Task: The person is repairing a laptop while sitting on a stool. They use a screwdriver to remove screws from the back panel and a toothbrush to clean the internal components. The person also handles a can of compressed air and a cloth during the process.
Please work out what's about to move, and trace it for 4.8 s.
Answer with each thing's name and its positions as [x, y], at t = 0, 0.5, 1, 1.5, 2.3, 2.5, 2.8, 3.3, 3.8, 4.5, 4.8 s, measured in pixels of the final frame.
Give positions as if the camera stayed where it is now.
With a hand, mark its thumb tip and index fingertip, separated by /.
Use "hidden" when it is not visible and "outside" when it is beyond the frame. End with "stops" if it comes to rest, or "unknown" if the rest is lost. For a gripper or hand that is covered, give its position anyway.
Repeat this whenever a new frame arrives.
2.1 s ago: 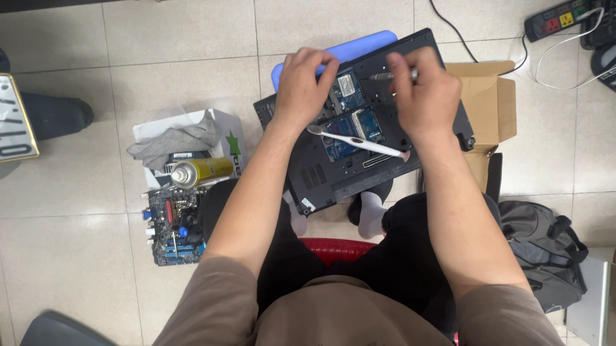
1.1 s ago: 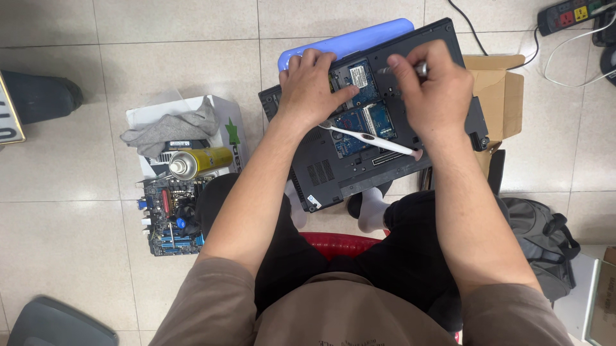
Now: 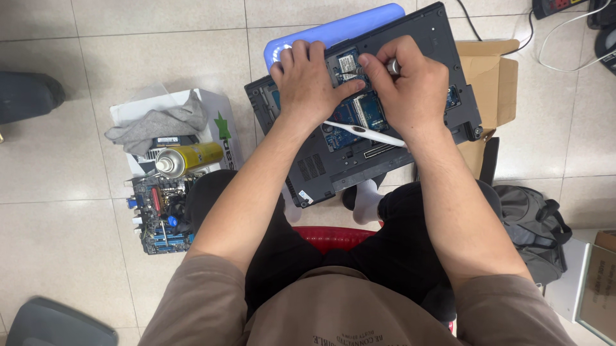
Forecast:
silver precision screwdriver: [385, 68] [378, 66] [378, 63] [357, 66] [388, 73] [381, 79] [377, 82] [379, 79] [358, 84] [356, 77] [356, 75]
left hand: [365, 83]/[323, 51] [361, 85]/[325, 49] [352, 80]/[330, 45] [317, 55]/[314, 54] [330, 67]/[318, 53] [330, 68]/[318, 52] [330, 68]/[318, 52] [330, 69]/[318, 51] [333, 68]/[321, 50] [335, 64]/[323, 49] [337, 62]/[324, 45]
right hand: [367, 57]/[383, 66] [361, 62]/[377, 63] [377, 47]/[390, 60] [360, 54]/[372, 62] [367, 58]/[380, 71] [361, 64]/[375, 74] [358, 67]/[373, 76] [359, 66]/[373, 76] [341, 81]/[360, 80] [346, 81]/[378, 83] [353, 85]/[370, 75]

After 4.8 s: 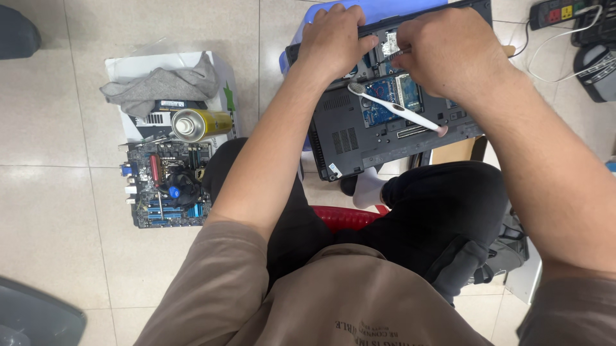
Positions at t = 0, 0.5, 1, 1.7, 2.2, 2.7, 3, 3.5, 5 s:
silver precision screwdriver: [400, 53] [397, 53] [390, 54] [392, 53] [394, 52] [399, 38] [407, 47] [418, 40] [427, 42]
left hand: [376, 39]/[362, 21] [376, 38]/[363, 23] [377, 36]/[363, 30] [377, 38]/[362, 42] [379, 40]/[367, 26] [383, 43]/[371, 20] [378, 38]/[371, 19] [376, 31]/[374, 33] [367, 48]/[386, 45]
right hand: [396, 63]/[414, 54] [422, 56]/[420, 57] [397, 56]/[414, 58] [395, 51]/[422, 58] [391, 57]/[391, 46] [403, 51]/[391, 43] [417, 53]/[405, 43] [439, 41]/[440, 41] [458, 21]/[460, 58]

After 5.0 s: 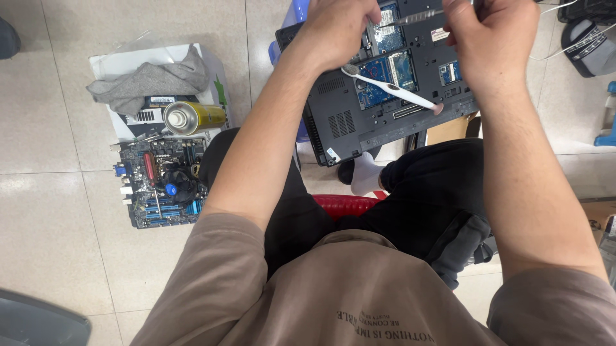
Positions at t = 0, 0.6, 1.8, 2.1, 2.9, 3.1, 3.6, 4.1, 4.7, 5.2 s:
black laptop: [389, 66] [389, 66] [389, 66] [389, 66] [401, 62] [401, 52] [385, 102] [374, 127] [381, 141] [387, 128]
silver precision screwdriver: [420, 16] [472, 33] [478, 56] [476, 66] [467, 80] [454, 89] [440, 120] [426, 81] [430, 69] [385, 67]
white and pink toothbrush: [393, 88] [393, 88] [393, 88] [393, 88] [393, 88] [393, 88] [393, 88] [393, 88] [394, 177] [309, 58]
left hand: [359, 28]/[378, 23] [393, 33]/[384, 32] [140, 148]/[144, 145] [207, 191]/[210, 186] [389, 124]/[360, 119] [372, 106]/[355, 102] [349, 144]/[349, 141] [336, 170]/[340, 169] [380, 198]/[375, 203] [311, 103]/[281, 72]
right hand: outside/[454, 31] [505, 38]/[508, 55] [509, 70]/[501, 71] [501, 81]/[490, 70] [479, 102]/[470, 89] [466, 111]/[457, 99] [457, 134]/[453, 120] [433, 74]/[428, 76] [431, 57]/[429, 67] [375, 59]/[385, 66]

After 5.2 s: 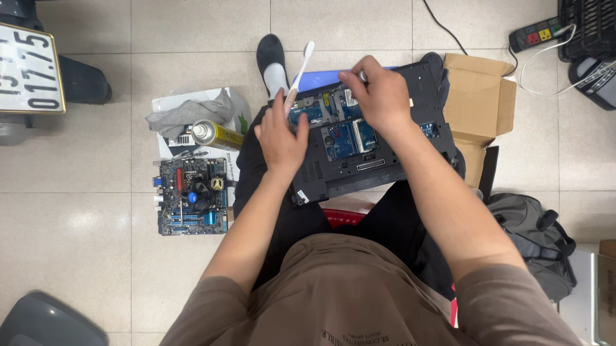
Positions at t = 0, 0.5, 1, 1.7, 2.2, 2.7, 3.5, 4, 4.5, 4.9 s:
black laptop: [364, 130] [359, 127] [358, 127] [357, 126] [361, 124] [363, 116] stops
silver precision screwdriver: [354, 80] [358, 73] [350, 71] [356, 69] [349, 72] [380, 72] [355, 69] [352, 70] hidden hidden
white and pink toothbrush: [298, 79] [269, 86] [271, 83] [273, 88] [283, 84] [299, 83] stops
left hand: [300, 112]/[277, 90] [280, 110]/[284, 106] [281, 109]/[285, 107] [282, 109]/[285, 108] [285, 108]/[288, 108] [292, 109]/[290, 119] [295, 110]/[293, 114] stops
right hand: [344, 73]/[356, 80] [340, 74]/[356, 76] [334, 71]/[350, 70] [338, 69]/[353, 73] [334, 70]/[351, 69] [363, 71]/[373, 74] [342, 69]/[354, 70] [340, 70]/[353, 70] [332, 73]/[338, 69] [328, 75]/[331, 75]

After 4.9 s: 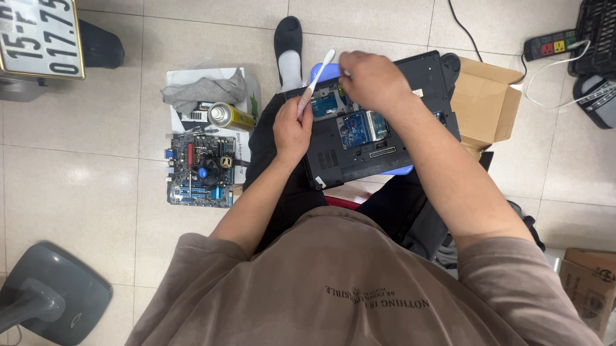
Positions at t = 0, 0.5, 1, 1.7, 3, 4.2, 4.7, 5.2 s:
silver precision screwdriver: hidden hidden hidden hidden hidden [367, 76] [386, 85] [376, 94]
right hand: [345, 77]/[348, 77] [352, 75]/[361, 72] [339, 74]/[368, 64] [348, 80]/[358, 68] [352, 69]/[359, 66] [365, 77]/[365, 74] [376, 84]/[380, 85] [379, 95]/[381, 91]

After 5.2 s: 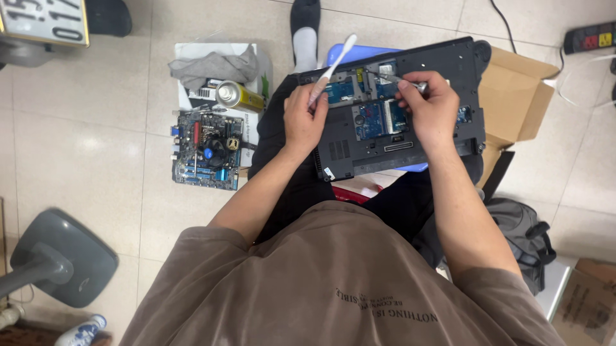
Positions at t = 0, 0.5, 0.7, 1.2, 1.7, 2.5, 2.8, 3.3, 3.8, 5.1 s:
silver precision screwdriver: [400, 81] [389, 142] [390, 157] [408, 200] [447, 236] [438, 219] [439, 219] [439, 218] [439, 218] [365, 167]
white and pink toothbrush: [331, 69] [358, 109] [385, 118] [402, 155] [442, 209] [427, 196] [427, 196] [428, 195] [427, 195] [358, 159]
left hand: [326, 94]/[321, 91] [356, 141]/[347, 130] [373, 159]/[366, 137] [371, 194]/[372, 163] [362, 177]/[364, 177] [364, 70]/[362, 67] [367, 69]/[363, 70] [366, 62]/[364, 65] [366, 69]/[366, 69] [356, 178]/[355, 176]
right hand: [404, 82]/[406, 78] [415, 113]/[405, 125] [389, 133]/[383, 135] [400, 154]/[394, 161] [444, 204]/[433, 214] [427, 189]/[419, 195] [426, 190]/[417, 196] [427, 190]/[419, 197] [427, 190]/[419, 197] [354, 158]/[354, 157]

